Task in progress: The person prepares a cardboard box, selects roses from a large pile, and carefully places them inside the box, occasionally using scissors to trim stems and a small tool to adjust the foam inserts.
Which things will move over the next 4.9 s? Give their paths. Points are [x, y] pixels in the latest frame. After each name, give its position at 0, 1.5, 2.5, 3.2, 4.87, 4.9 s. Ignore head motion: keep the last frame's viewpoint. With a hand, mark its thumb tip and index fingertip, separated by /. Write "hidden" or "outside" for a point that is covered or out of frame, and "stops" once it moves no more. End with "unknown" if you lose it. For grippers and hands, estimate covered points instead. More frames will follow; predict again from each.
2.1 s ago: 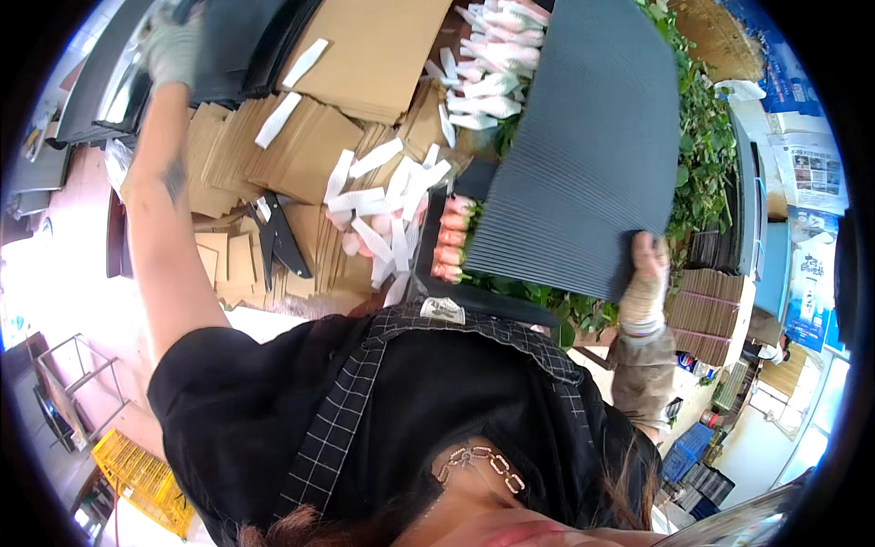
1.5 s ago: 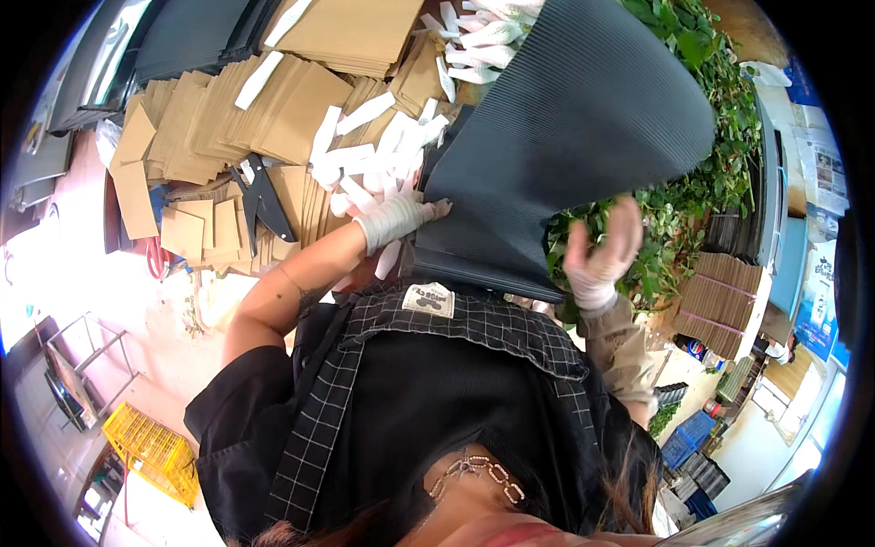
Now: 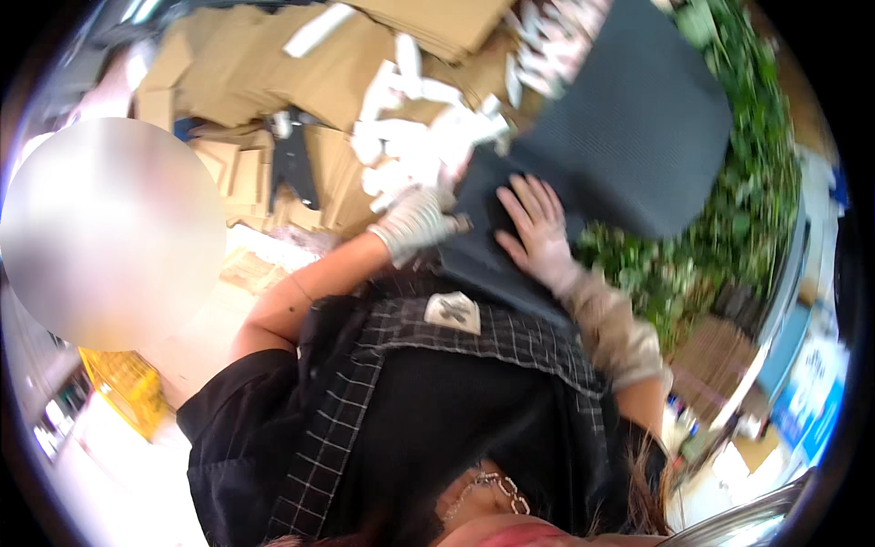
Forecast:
black corrugated wrapping sheet: [595, 161] [629, 171] stops
small brown cardboard piece: hidden [494, 217] [486, 212] [532, 217] stops
left hand: [472, 225]/[452, 224] [475, 217]/[462, 212] [460, 221]/[437, 220] [466, 251]/[502, 206] [468, 225]/[480, 209] [470, 225]/[483, 209]
right hand: [503, 237]/[505, 191] [525, 231]/[538, 206] [485, 258]/[499, 197] [566, 267]/[548, 217] [760, 36]/[760, 38] unknown

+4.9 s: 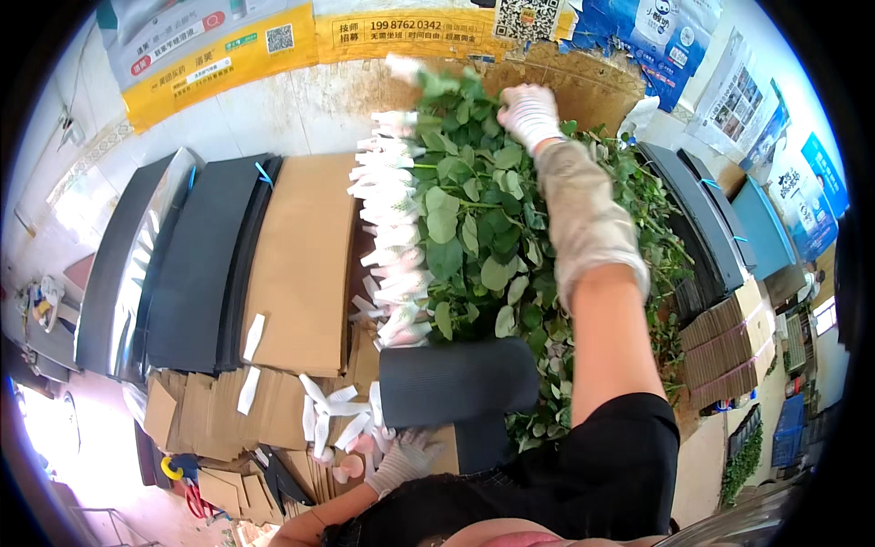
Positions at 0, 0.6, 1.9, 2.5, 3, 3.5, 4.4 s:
bunch of peach roses: hidden hidden [480, 197] [602, 65] [509, 128] [536, 123] [541, 124]
left hand: [435, 460]/[438, 442] [443, 466]/[448, 442] [467, 188]/[466, 186] [442, 148]/[437, 141] [453, 112]/[468, 128] [467, 193]/[464, 179] [499, 255]/[499, 236]
right hand: [506, 108]/[511, 106] [545, 130]/[537, 116] [504, 205]/[493, 173] [649, 89]/[614, 37] [539, 145]/[520, 112] [562, 146]/[567, 137] [566, 141]/[556, 122]

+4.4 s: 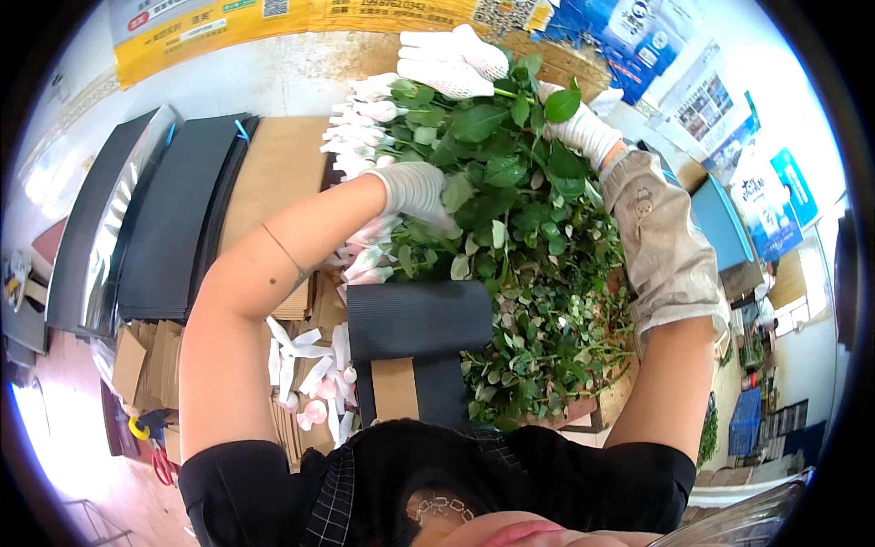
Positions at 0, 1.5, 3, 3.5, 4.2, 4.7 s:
bunch of peach roses: [506, 98] [518, 143] [578, 492] [576, 529] [589, 539] [594, 520]
white foam net sleeve: hidden hidden hidden hidden [612, 531] [627, 511]
left hand: [461, 205]/[461, 192] [482, 110]/[498, 110] [673, 483]/[664, 479] [625, 546]/[610, 540] outside/[625, 535] [634, 514]/[615, 506]
right hand: [527, 114]/[520, 98] [551, 129]/[541, 115] [563, 489]/[565, 474] [565, 492]/[563, 474] [591, 511]/[587, 489] [601, 515]/[591, 490]

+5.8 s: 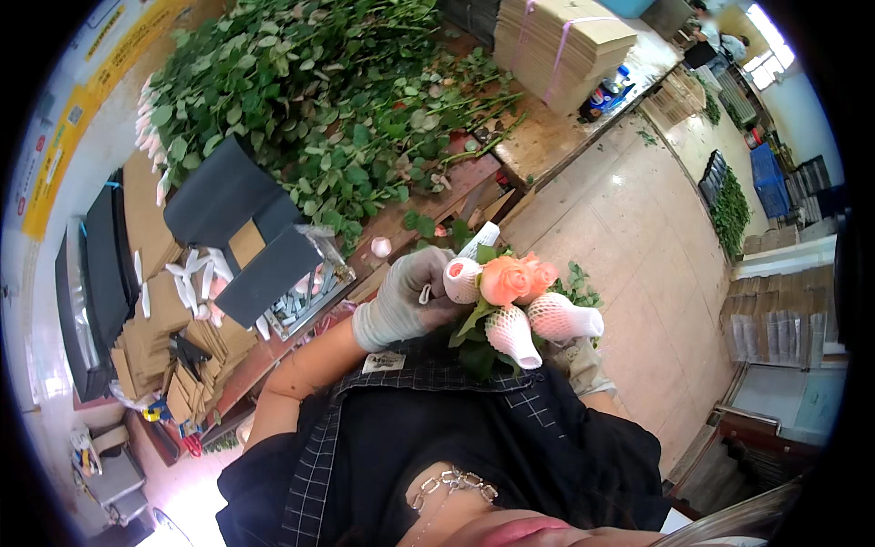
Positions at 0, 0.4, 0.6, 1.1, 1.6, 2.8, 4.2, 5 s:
bunch of peach roses: [513, 304] [475, 301] [504, 304] [522, 307] [491, 343] [323, 464] [410, 285] [279, 194]
white foam net sleeve: [479, 242] [473, 232] [474, 231] [468, 262] [463, 290] hidden hidden hidden
left hand: [467, 304]/[444, 290] [463, 279]/[464, 258] [452, 279]/[460, 273] [482, 305]/[481, 255] [455, 324]/[455, 315] [300, 509]/[326, 510] [188, 307]/[183, 294] [246, 224]/[252, 228]
right hand: [511, 321]/[494, 288] [500, 292]/[469, 279] [513, 305]/[478, 300] [516, 322]/[478, 302] [485, 339]/[461, 329] [335, 438]/[332, 437] [410, 271]/[398, 265] [297, 202]/[275, 172]

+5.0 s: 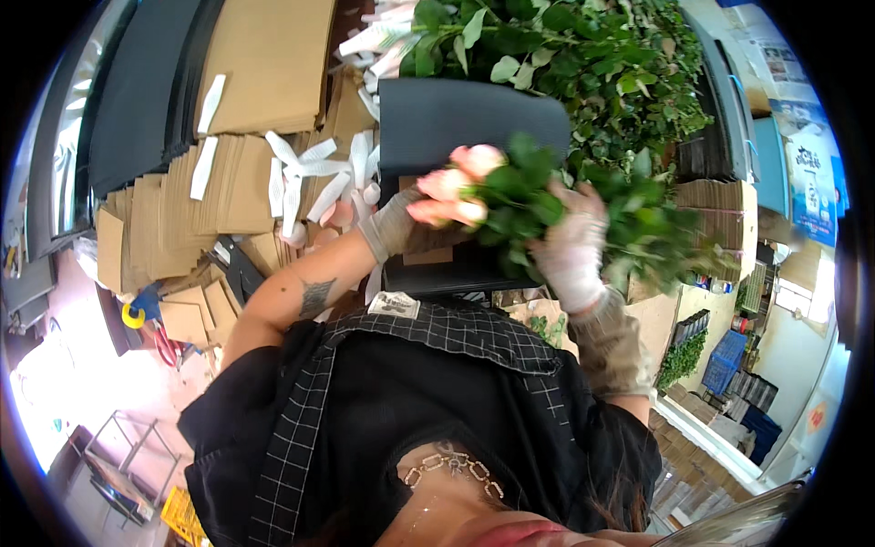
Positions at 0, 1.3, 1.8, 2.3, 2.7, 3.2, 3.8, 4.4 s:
bunch of peach roses: [526, 198] [485, 211] [478, 209] [473, 205] [470, 204] [471, 208] [464, 217] [464, 222]
left hand: [451, 175]/[463, 194] [396, 168]/[443, 186] [385, 175]/[446, 210] [397, 182]/[446, 195] [430, 268]/[437, 250] [414, 269]/[422, 255] [425, 251]/[440, 223] [422, 257]/[432, 234]
right hand: [537, 224]/[550, 183] [504, 253]/[499, 241] [481, 249]/[468, 231] [469, 255]/[463, 240] [466, 261]/[469, 254] [463, 226]/[464, 218] [457, 217]/[454, 201] [465, 217]/[445, 207]

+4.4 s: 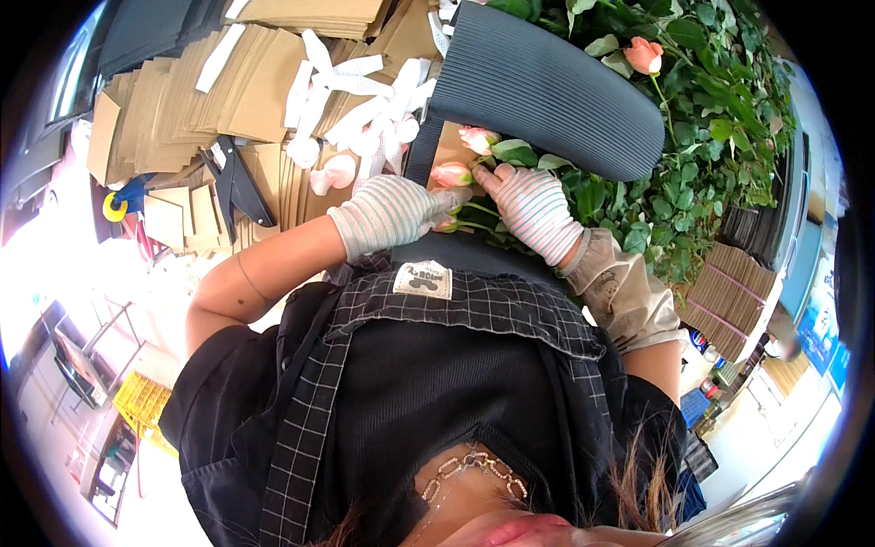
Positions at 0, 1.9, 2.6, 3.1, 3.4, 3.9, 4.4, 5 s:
single peach rose: [644, 56] [644, 56] [644, 56] [644, 56] [644, 56] [644, 56] [628, 55] [789, 461]
single pale pink rose: [479, 139] [457, 141] [472, 140] [558, 139] [733, 261] [459, 147] hidden hidden
left hand: [439, 219]/[458, 196] [459, 211]/[458, 186] [456, 210]/[460, 175] [446, 203]/[443, 171] [449, 214]/[452, 183] [455, 214]/[462, 181] [452, 215]/[462, 172] [450, 206]/[456, 167]
right hand: [501, 190]/[483, 171] [500, 167]/[489, 138] [567, 226]/[563, 207] [576, 193]/[593, 168] [698, 282]/[721, 249] [507, 177]/[486, 151] [644, 90]/[649, 79] [822, 374]/[829, 361]

